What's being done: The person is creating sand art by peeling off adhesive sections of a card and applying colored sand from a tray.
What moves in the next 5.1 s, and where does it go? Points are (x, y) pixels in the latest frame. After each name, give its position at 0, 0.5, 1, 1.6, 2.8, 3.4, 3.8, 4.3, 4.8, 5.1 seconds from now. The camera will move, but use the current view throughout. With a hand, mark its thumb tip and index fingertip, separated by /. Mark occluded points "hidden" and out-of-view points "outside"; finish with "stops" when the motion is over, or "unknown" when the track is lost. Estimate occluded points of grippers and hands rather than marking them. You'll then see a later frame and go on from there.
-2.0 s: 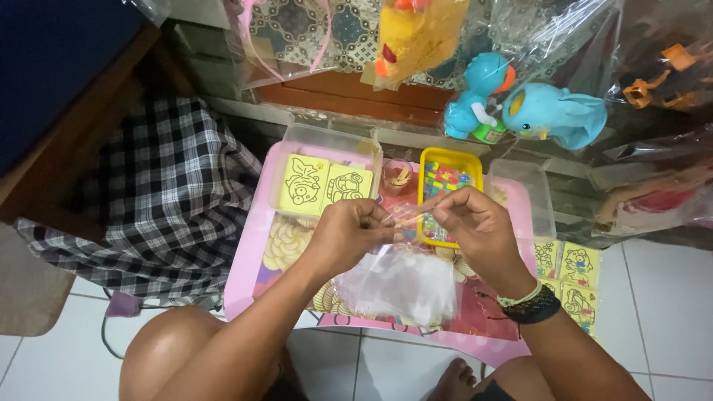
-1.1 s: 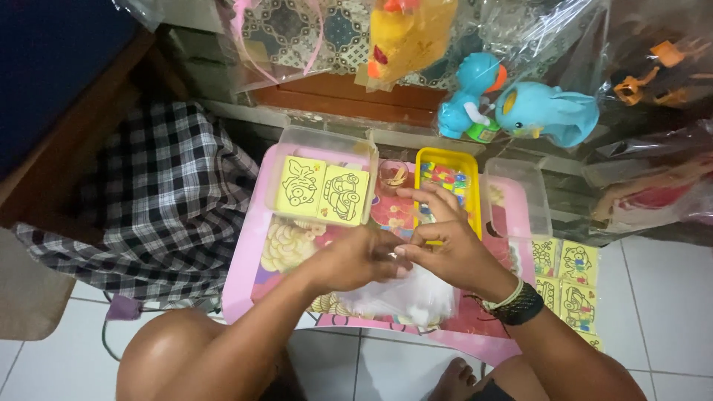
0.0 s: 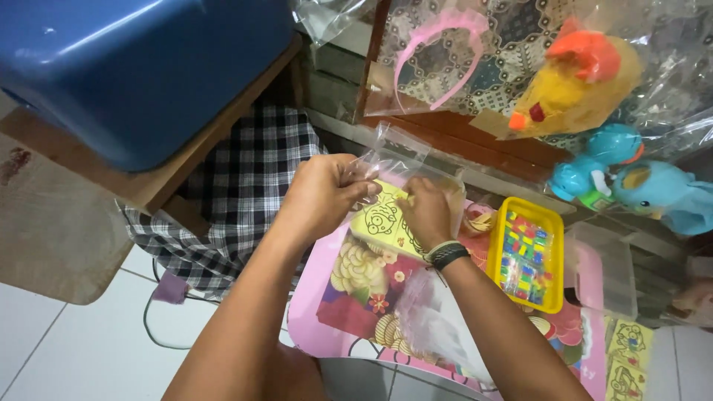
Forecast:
clear plastic bag: (373, 162) (407, 205) (518, 282) (501, 308) (468, 325) (464, 327) (442, 236) (456, 227) (457, 219) (456, 219)
yellow fish card: (381, 216) (531, 221) (633, 269) (573, 294) (471, 335) (465, 339) (439, 255) (446, 246) stops
left hand: (373, 194)/(375, 184) (408, 220)/(405, 213) (526, 307)/(521, 288) (512, 319)/(499, 307) (456, 327)/(459, 316) (451, 334)/(458, 313) (424, 263)/(421, 229) (432, 249)/(434, 229) (428, 243)/(433, 221) (429, 243)/(432, 222)
right hand: (396, 206)/(406, 193) (573, 224)/(574, 220) (649, 280)/(644, 277) (600, 287)/(597, 264) (555, 282)/(539, 273) (524, 293)/(525, 281) (516, 239)/(514, 231) (491, 217)/(496, 220) (498, 211)/(501, 218) (495, 214)/(496, 219)

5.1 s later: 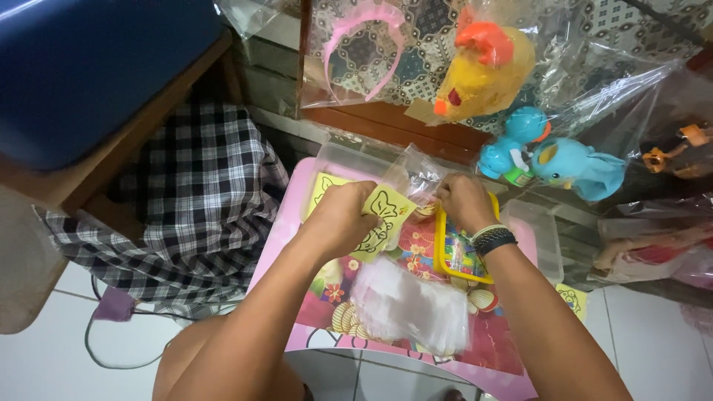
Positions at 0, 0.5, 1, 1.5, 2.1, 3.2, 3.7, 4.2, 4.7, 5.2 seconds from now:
clear plastic bag: (397, 200) (405, 198) (458, 254) (465, 273) (429, 242) (434, 246) (463, 260) (468, 266) (462, 262) (456, 268)
yellow fish card: (382, 221) (392, 217) (445, 260) (451, 277) (424, 247) (428, 251) (440, 268) (449, 273) (447, 269) (453, 275)
thin wooden stick: hidden (479, 194) (512, 247) (483, 274) hidden hidden hidden hidden hidden hidden
colored sand packet strip: hidden hidden hidden hidden (459, 259) (536, 284) (528, 245) (528, 243) (501, 256) (464, 270)
left hand: (374, 224)/(376, 205) (382, 223)/(386, 209) (432, 267)/(440, 239) (442, 284)/(449, 266) (416, 256)/(418, 239) (419, 261)/(421, 241) (427, 275)/(433, 256) (436, 279)/(444, 257) (437, 281)/(444, 256) (446, 285)/(449, 267)
right hand: (439, 196)/(440, 201) (500, 195)/(497, 191) (539, 246)/(537, 241) (501, 267)/(498, 265) (452, 267)/(457, 245) (544, 283)/(535, 276) (547, 244)/(536, 233) (544, 241)/(541, 235) (510, 256)/(511, 248) (531, 251)/(528, 238)

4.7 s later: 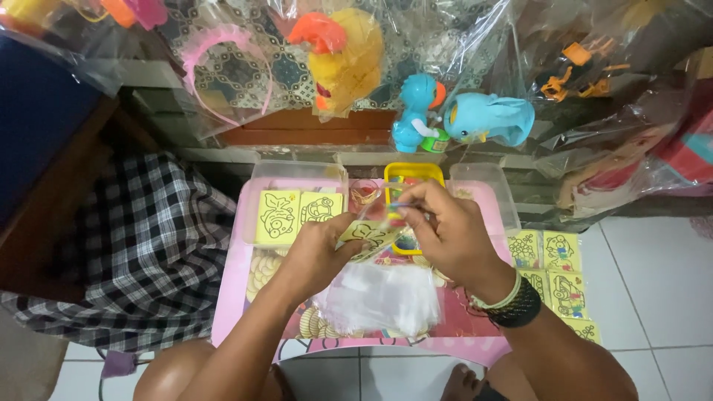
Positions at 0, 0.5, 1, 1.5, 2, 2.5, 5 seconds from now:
clear plastic bag: (371, 227) (372, 234) (369, 236) (365, 236) (366, 235) (359, 237) (509, 239)
yellow fish card: (367, 237) (371, 241) (368, 241) (364, 250) (366, 246) (359, 239) (509, 239)
colored sand packet strip: (396, 212) (380, 234) (366, 261) (367, 270) (369, 271) (360, 261) hidden
left hand: (360, 250)/(362, 226) (366, 252)/(366, 235) (373, 244)/(373, 224) (346, 210)/(362, 223) (354, 223)/(363, 208) (344, 221)/(350, 199) unknown
right hand: (403, 210)/(403, 202) (408, 199)/(404, 189) (398, 213)/(393, 217) (391, 211)/(384, 225) (401, 198)/(390, 205) (383, 222)/(381, 200) (487, 235)/(492, 234)

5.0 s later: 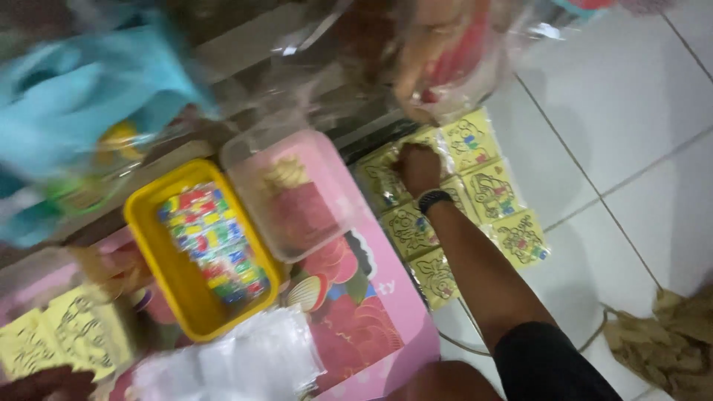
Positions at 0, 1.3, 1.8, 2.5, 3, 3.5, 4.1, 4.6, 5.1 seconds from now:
clear plastic bag: hidden (177, 368) (101, 397) outside outside outside outside outside outside
right hand: (395, 163)/(401, 157) (170, 353)/(170, 347) (99, 390)/(94, 375) outside outside outside outside (51, 321)/(33, 292) (36, 310)/(26, 295)

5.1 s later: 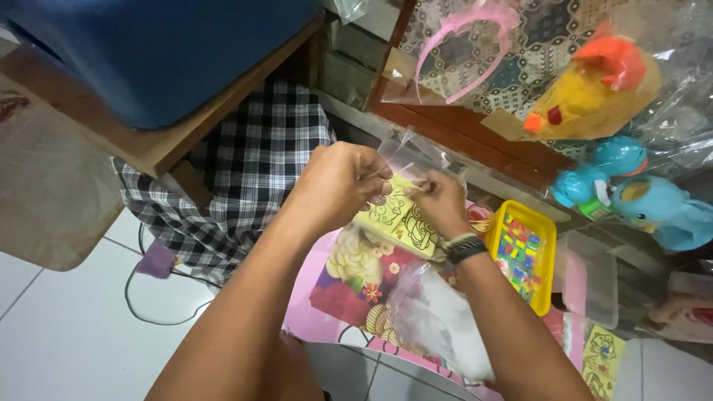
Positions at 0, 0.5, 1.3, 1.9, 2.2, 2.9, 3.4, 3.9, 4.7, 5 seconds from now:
clear plastic bag: (396, 165) (437, 195) (531, 299) (514, 292) (512, 297) (520, 311) (517, 315) (516, 295) (484, 245) (483, 236)
yellow fish card: (387, 205) (555, 210) (607, 269) (592, 263) (562, 273) (522, 308) (510, 319) (494, 296) (472, 261) (469, 254)
colored sand packet strip: hidden hidden hidden hidden hidden hidden hidden hidden (506, 271) (527, 266)
left hand: (382, 189)/(388, 180) (430, 215)/(430, 206) (524, 302)/(522, 285) (510, 300)/(513, 291) (515, 299)/(513, 291) (510, 308)/(499, 309) (525, 329)/(521, 315) (486, 301)/(482, 294) (467, 272)/(462, 262) (460, 265)/(457, 256)
right hand: (407, 194)/(415, 185) (588, 229)/(586, 227) (645, 294)/(634, 295) (633, 287)/(617, 286) (608, 289)/(593, 286) (565, 313)/(568, 300) (549, 304)/(543, 300) (564, 303)/(564, 298) (504, 274)/(510, 274) (531, 271)/(525, 267)

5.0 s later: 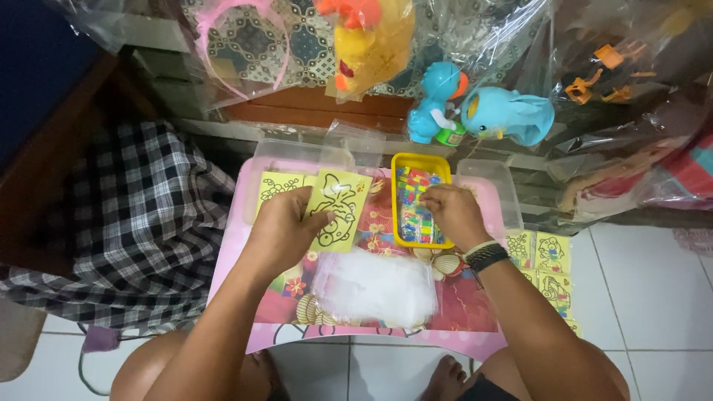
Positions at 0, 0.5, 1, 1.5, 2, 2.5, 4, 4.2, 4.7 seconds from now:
clear plastic bag: (340, 189) (374, 221) (404, 229) (397, 225) (400, 226) (399, 225) (322, 138) (319, 138) (338, 169)
yellow fish card: (335, 209) (366, 231) (385, 240) (384, 238) (388, 239) (392, 237) (313, 160) (311, 159) (328, 186)
colored sand packet strip: (423, 200) (442, 226) (453, 193) (428, 212) (428, 216) (430, 209) (309, 182) (308, 182) (324, 206)
left hand: (326, 222)/(325, 215) (349, 241)/(348, 237) (368, 250)/(372, 239) (372, 252)/(375, 238) (375, 251)/(378, 242) (383, 252)/(382, 246) (299, 181)/(301, 175) (301, 181)/(301, 175) (313, 205)/(315, 181)
right hand: (428, 203)/(423, 202) (437, 226)/(433, 229) (480, 190)/(469, 188) (437, 212)/(427, 202) (443, 210)/(436, 189) (430, 210)/(426, 189) (376, 166)/(376, 158) (380, 164)/(379, 159) (451, 159)/(450, 154)

